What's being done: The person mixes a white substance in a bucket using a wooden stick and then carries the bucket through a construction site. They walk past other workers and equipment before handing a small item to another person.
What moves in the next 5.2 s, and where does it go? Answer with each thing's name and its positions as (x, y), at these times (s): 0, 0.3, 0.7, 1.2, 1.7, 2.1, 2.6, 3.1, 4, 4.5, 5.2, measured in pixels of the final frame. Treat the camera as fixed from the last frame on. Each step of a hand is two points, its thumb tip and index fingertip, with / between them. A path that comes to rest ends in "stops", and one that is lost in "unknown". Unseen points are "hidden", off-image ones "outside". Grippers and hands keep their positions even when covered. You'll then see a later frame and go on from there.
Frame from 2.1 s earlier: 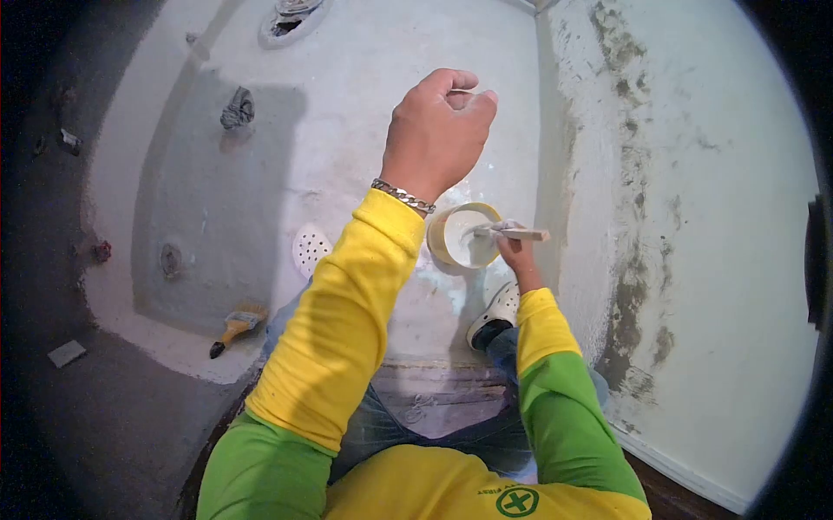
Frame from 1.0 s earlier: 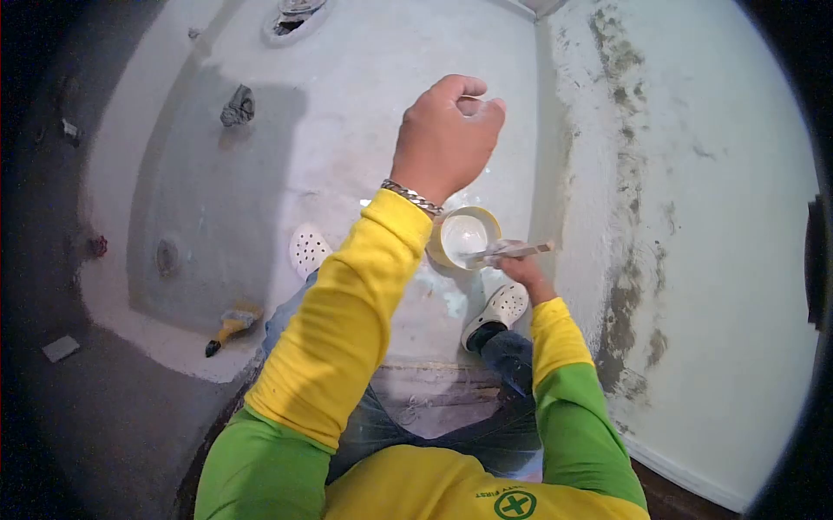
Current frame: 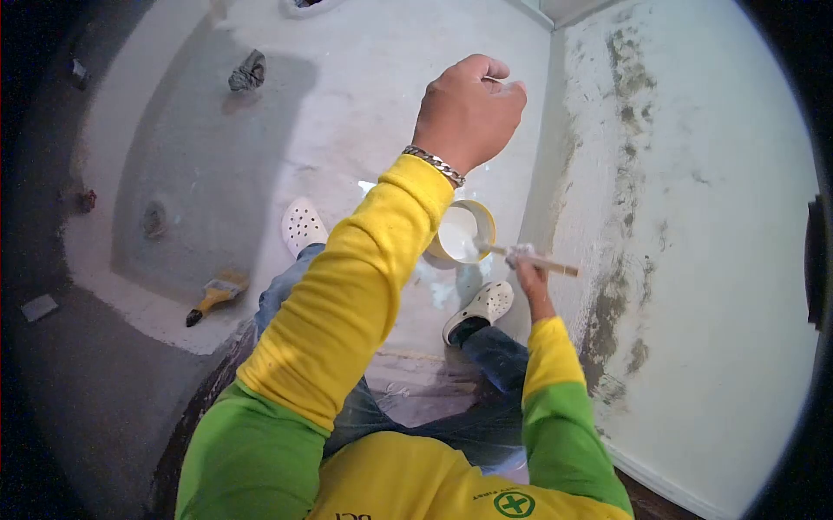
wooden stirring stick: (528, 259) (517, 221) (533, 248) (508, 243) (523, 259) (546, 291) (463, 316) (455, 322) (465, 319) (503, 308) (569, 306)
small white rag: (522, 253) (512, 216) (527, 244) (506, 240) (519, 256) (550, 288) (464, 310) (456, 307) (468, 310) (504, 309) (577, 318)
left hand: (523, 88)/(497, 77) (527, 96)/(502, 83) (528, 93)/(504, 82) (532, 93)/(510, 82) (526, 84)/(510, 74) (510, 94)/(492, 83) (512, 98)/(492, 88) (509, 98)/(489, 86) (495, 101)/(475, 88) (375, 193)/(365, 167) (416, 401)/(410, 375)
right hand: (511, 251)/(509, 250) (502, 222)/(503, 214) (520, 239)/(519, 242) (486, 247)/(486, 246) (505, 257)/(504, 255) (537, 284)/(539, 278) (453, 314)/(462, 301) (448, 315)/(453, 303) (457, 316)/(464, 303) (499, 307)/(499, 295) (578, 313)/(562, 305)

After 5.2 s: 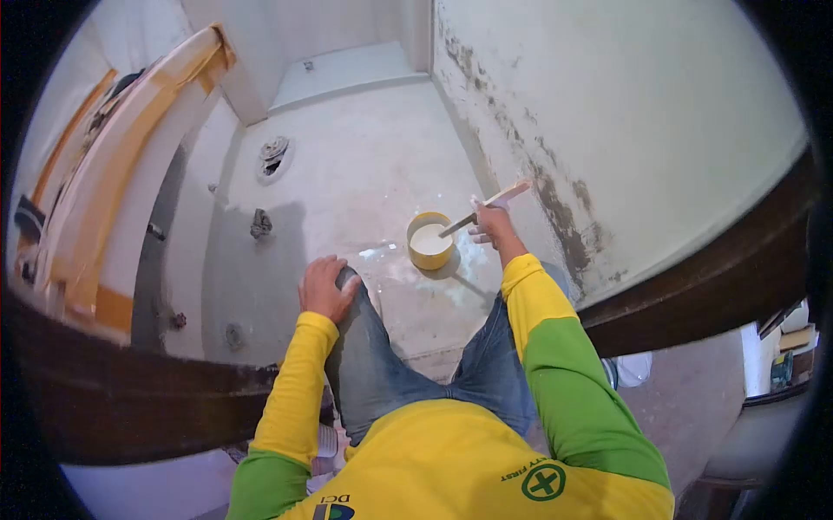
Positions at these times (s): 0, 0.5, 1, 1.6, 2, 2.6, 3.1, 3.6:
small white rag: (487, 207) (470, 222) (572, 205) (530, 470) outside outside (208, 465) (202, 418)
left hand: (355, 281)/(342, 263) (385, 223)/(378, 219) (373, 268)/(375, 260) (459, 174)/(459, 176) (711, 429)/(701, 418) (636, 482)/(633, 469) (500, 501)/(505, 492) (434, 489)/(456, 480)
right hand: (471, 199)/(476, 210) (462, 217)/(466, 224) (573, 190)/(561, 211) outside outside outside (230, 478)/(232, 458) (216, 427)/(219, 411)

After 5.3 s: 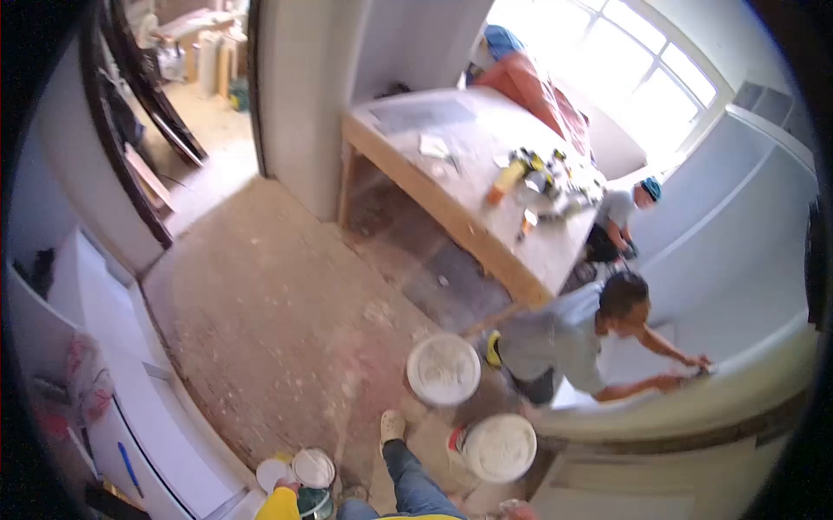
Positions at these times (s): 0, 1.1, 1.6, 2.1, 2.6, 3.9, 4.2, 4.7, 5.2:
small white rag: hidden hidden (275, 132) (226, 94) (238, 73) hidden (175, 49) (166, 53) (158, 56)
left hand: (300, 482)/(290, 478) (199, 224)/(198, 231) (191, 211)/(190, 219) (166, 85)/(163, 90) outside unknown
right hand: (499, 505)/(500, 501) (370, 252)/(372, 251) (269, 134)/(272, 138) (222, 97)/(223, 98) (236, 71)/(236, 74) (206, 60)/(207, 60) (174, 49)/(174, 51) (183, 65)/(185, 65) (158, 56)/(158, 57)

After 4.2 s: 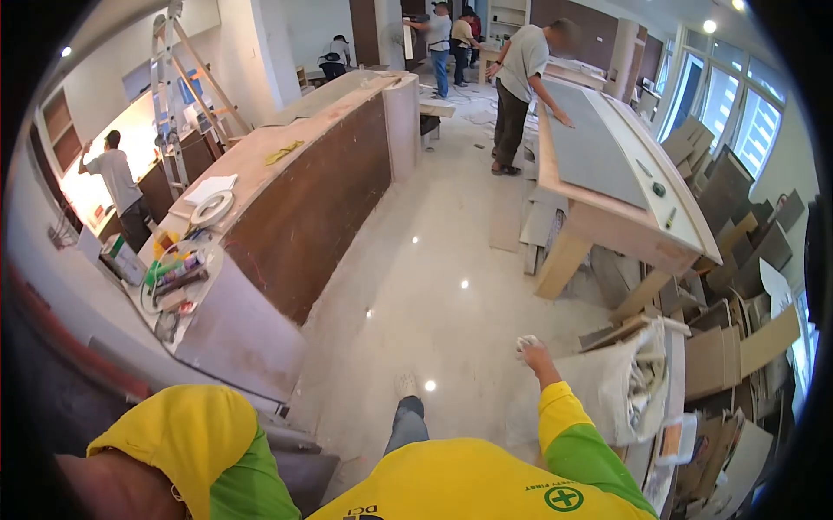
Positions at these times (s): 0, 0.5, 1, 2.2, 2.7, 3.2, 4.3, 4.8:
small white rag: (526, 343) (512, 235) (501, 178) (494, 105) hidden hidden hidden hidden
right hand: (520, 345)/(518, 343) (523, 363)/(527, 366) (499, 181)/(497, 181) (493, 109)/(492, 108) (474, 90)/(474, 89) (490, 91)/(491, 92) (499, 75)/(500, 77) (514, 77)/(514, 79)

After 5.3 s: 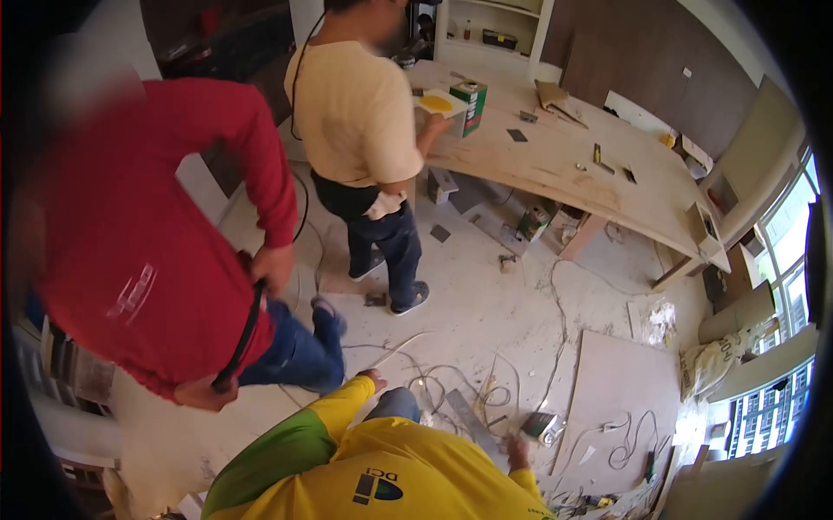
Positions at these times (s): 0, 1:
left hand: (389, 384)/(378, 376) (348, 329)/(342, 331)
right hand: (506, 442)/(507, 433) (500, 359)/(502, 359)

